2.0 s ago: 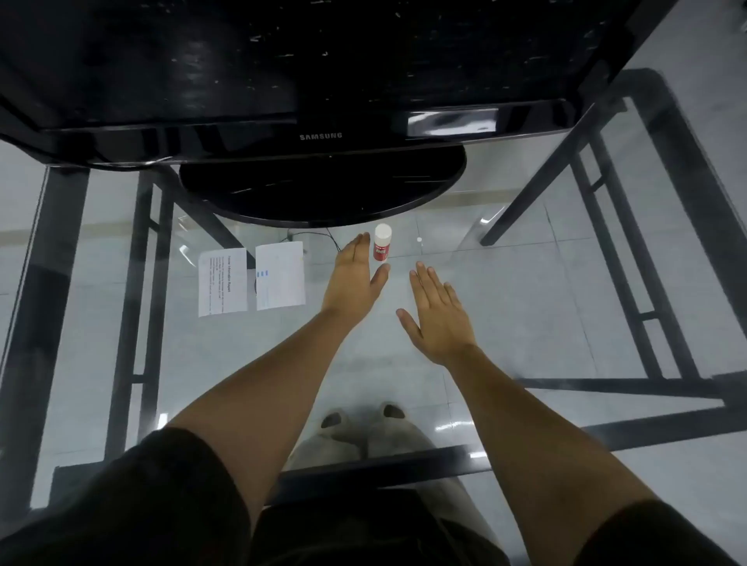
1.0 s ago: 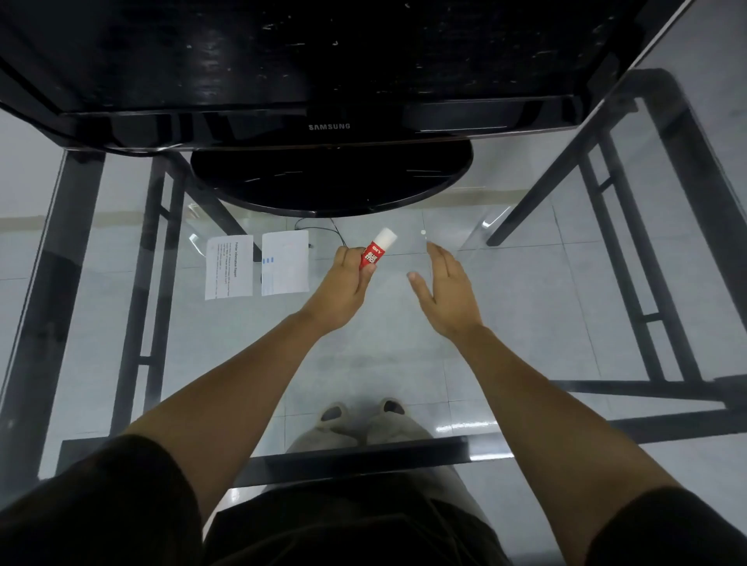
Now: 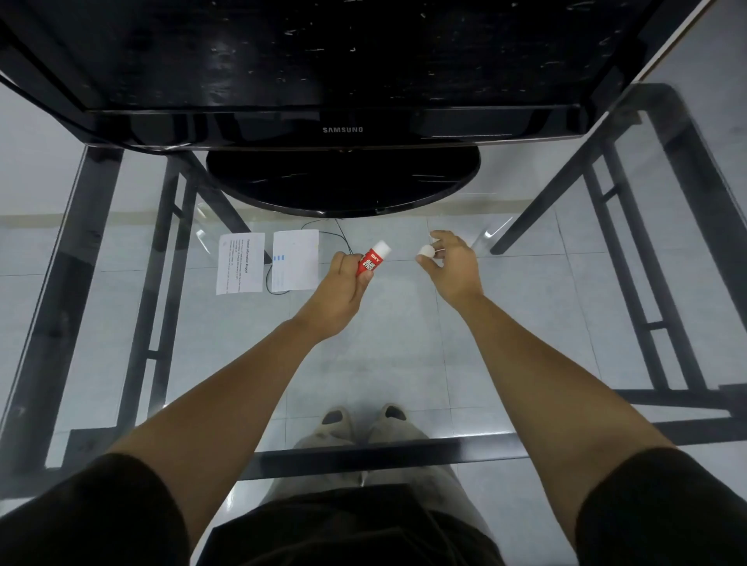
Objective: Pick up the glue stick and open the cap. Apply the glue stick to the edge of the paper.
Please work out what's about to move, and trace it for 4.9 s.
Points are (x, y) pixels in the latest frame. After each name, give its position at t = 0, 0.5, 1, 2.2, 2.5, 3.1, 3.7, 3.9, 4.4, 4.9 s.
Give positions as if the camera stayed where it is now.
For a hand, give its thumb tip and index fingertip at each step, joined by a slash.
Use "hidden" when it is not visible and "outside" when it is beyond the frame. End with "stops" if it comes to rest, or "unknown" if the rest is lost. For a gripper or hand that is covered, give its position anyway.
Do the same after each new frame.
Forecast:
red and white glue stick: (370, 261) (365, 259) (350, 145) (356, 135) (354, 131) (357, 124) (351, 127) (350, 123) (345, 127) (343, 121)
left hand: (369, 270)/(365, 260) (364, 265)/(359, 253) (350, 160)/(333, 157) (331, 155)/(328, 158) (350, 167)/(331, 161) (341, 162)/(329, 157) (307, 147)/(325, 151) (327, 161)/(317, 145) (310, 142)/(329, 149) (340, 166)/(314, 135)
right hand: (419, 257)/(430, 236) (415, 266)/(426, 235) (389, 121)/(387, 126) (366, 115)/(353, 136) (363, 105)/(348, 130) (368, 102)/(352, 123) (357, 100)/(345, 119) (359, 97)/(346, 120) (347, 96)/(337, 129) (344, 91)/(334, 118)

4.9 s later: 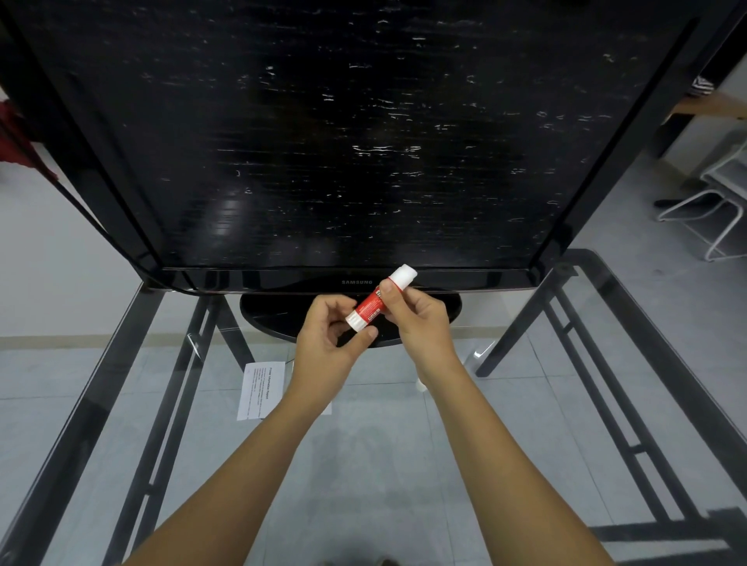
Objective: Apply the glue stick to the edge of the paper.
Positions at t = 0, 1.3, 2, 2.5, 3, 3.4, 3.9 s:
red and white glue stick: (379, 299) (381, 299) (383, 295) (301, 300) (254, 317) (287, 345) (312, 407)
paper slip with blue marks: (326, 408) (326, 408) (326, 408) (326, 408) (300, 385) (330, 400) (357, 417)
left hand: (374, 325)/(359, 306) (370, 328)/(359, 311) (366, 325)/(357, 304) (290, 326)/(283, 312) (244, 343)/(240, 333) (280, 368)/(275, 360) (301, 412)/(306, 402)
right hand: (383, 284)/(371, 294) (383, 289)/(373, 298) (379, 287)/(371, 294) (325, 341)/(337, 332) (314, 403)/(328, 377) (343, 426)/(351, 395) (361, 437)/(371, 405)

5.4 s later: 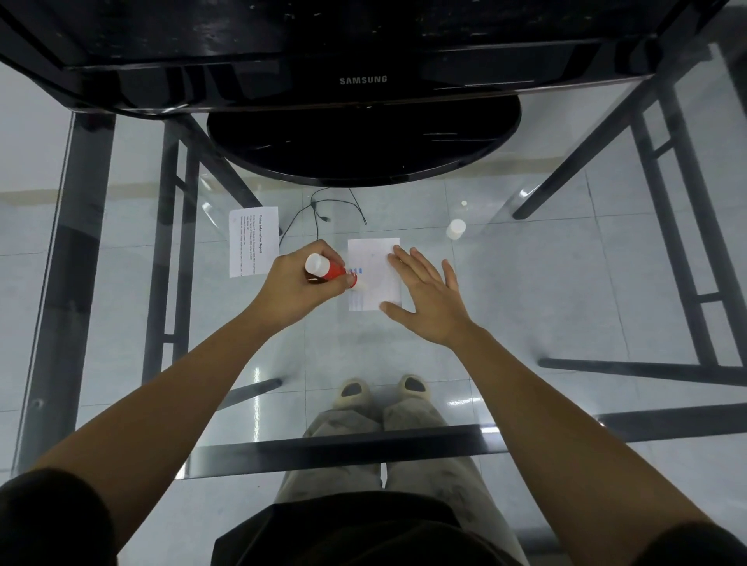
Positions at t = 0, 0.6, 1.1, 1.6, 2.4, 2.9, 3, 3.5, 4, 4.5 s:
red and white glue stick: (330, 271) (338, 264) (342, 258) (336, 237) (358, 263) (359, 253) (350, 236) (347, 232) (342, 245) (339, 262)
left hand: (353, 280)/(344, 270) (355, 276)/(346, 265) (356, 269)/(347, 259) (353, 250)/(345, 242) (371, 274)/(367, 263) (375, 269)/(369, 258) (364, 246)/(357, 236) (363, 243)/(354, 234) (356, 256)/(349, 246) (355, 274)/(349, 260)

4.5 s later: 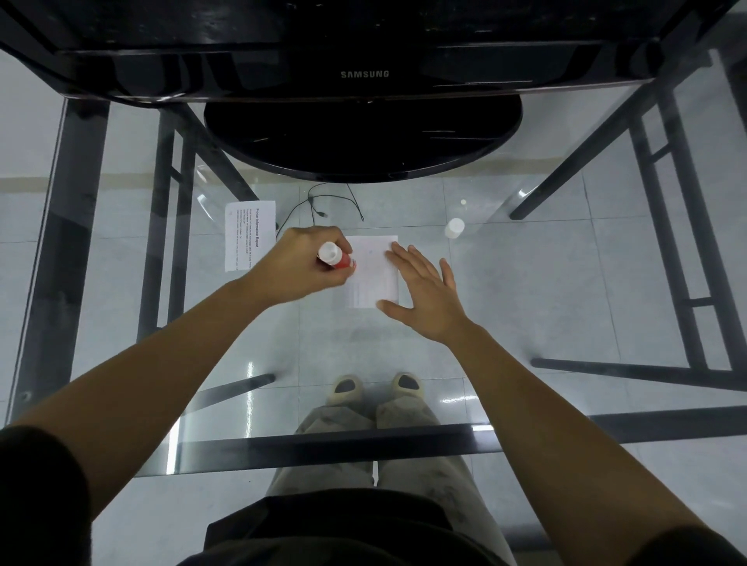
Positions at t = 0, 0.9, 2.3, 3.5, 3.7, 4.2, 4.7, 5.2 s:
red and white glue stick: (336, 258) (340, 264) (365, 253) (370, 255) (364, 235) (372, 229) (376, 226) (368, 232)
left hand: (353, 271)/(346, 257) (358, 283)/(355, 269) (378, 269)/(376, 257) (383, 267)/(377, 254) (381, 256)/(375, 245) (385, 247)/(382, 235) (388, 239)/(382, 225) (383, 249)/(376, 236)
right hand: (378, 298)/(391, 249) (377, 298)/(392, 247) (374, 299)/(399, 241) (393, 342)/(388, 304) stops

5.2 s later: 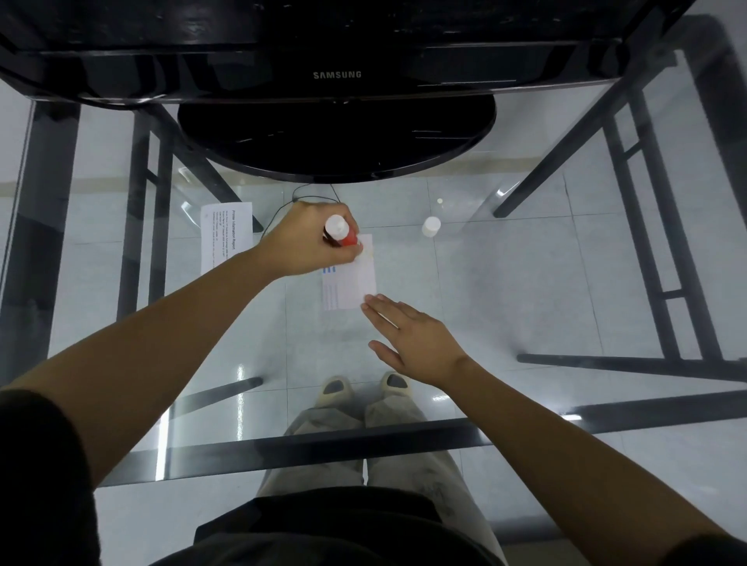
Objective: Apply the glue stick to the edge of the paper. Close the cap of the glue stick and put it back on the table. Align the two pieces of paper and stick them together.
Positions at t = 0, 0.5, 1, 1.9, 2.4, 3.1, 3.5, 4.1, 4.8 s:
red and white glue stick: (343, 232) (334, 264) (303, 253) (343, 207) (403, 184) (416, 186) stops
paper slip with black text: (226, 236) (226, 236) (226, 236) (226, 236) (226, 236) (226, 236) (226, 236) (226, 236) (290, 265)
left hand: (358, 249)/(352, 236) (348, 278)/(344, 266) (310, 253)/(304, 250) (323, 212)/(338, 220) (402, 212)/(398, 198) (416, 205)/(409, 190) (404, 217)/(400, 179) (263, 254)/(255, 221) (296, 294)/(288, 263)
right hand: (373, 344)/(370, 306) (372, 343)/(367, 304) (367, 337)/(365, 299) (372, 218)/(369, 209) (401, 186)/(403, 172) (438, 248)/(460, 218) (434, 249)/(461, 219) (350, 273)/(378, 241) (351, 285)/(383, 242)

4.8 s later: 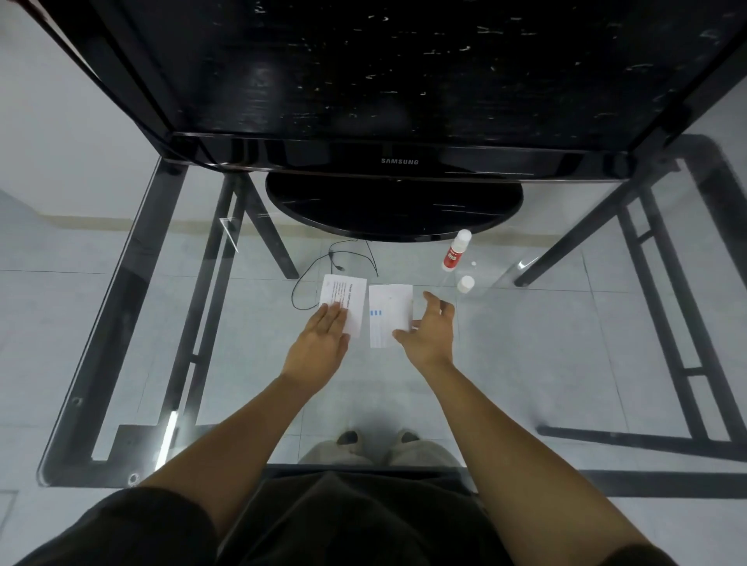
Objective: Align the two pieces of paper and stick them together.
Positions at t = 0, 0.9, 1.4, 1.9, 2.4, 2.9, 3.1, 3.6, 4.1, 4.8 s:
paper slip with blue marks: (390, 315) (424, 298) (456, 295) (449, 296) (408, 302) (402, 311) (397, 321) (395, 306) stops
paper slip with black text: (342, 305) (370, 305) (386, 311) (394, 309) (388, 319) (388, 319) (388, 319) hidden hidden hidden
left hand: (344, 330)/(340, 303) (371, 330)/(372, 308) (381, 329)/(376, 301) (392, 325)/(383, 298) (396, 266)/(395, 285) (378, 287)/(382, 291) (376, 294)/(379, 300) (368, 291)/(370, 287) (369, 288)/(372, 282) (370, 284)/(373, 282)
right hand: (394, 327)/(423, 293) (425, 313)/(433, 303) (461, 317)/(464, 299) (450, 314)/(453, 296) (420, 318)/(423, 294) (420, 306)/(439, 284) (414, 318)/(423, 300) (416, 300)/(415, 287) (415, 304)/(416, 289) (410, 304)/(413, 287)

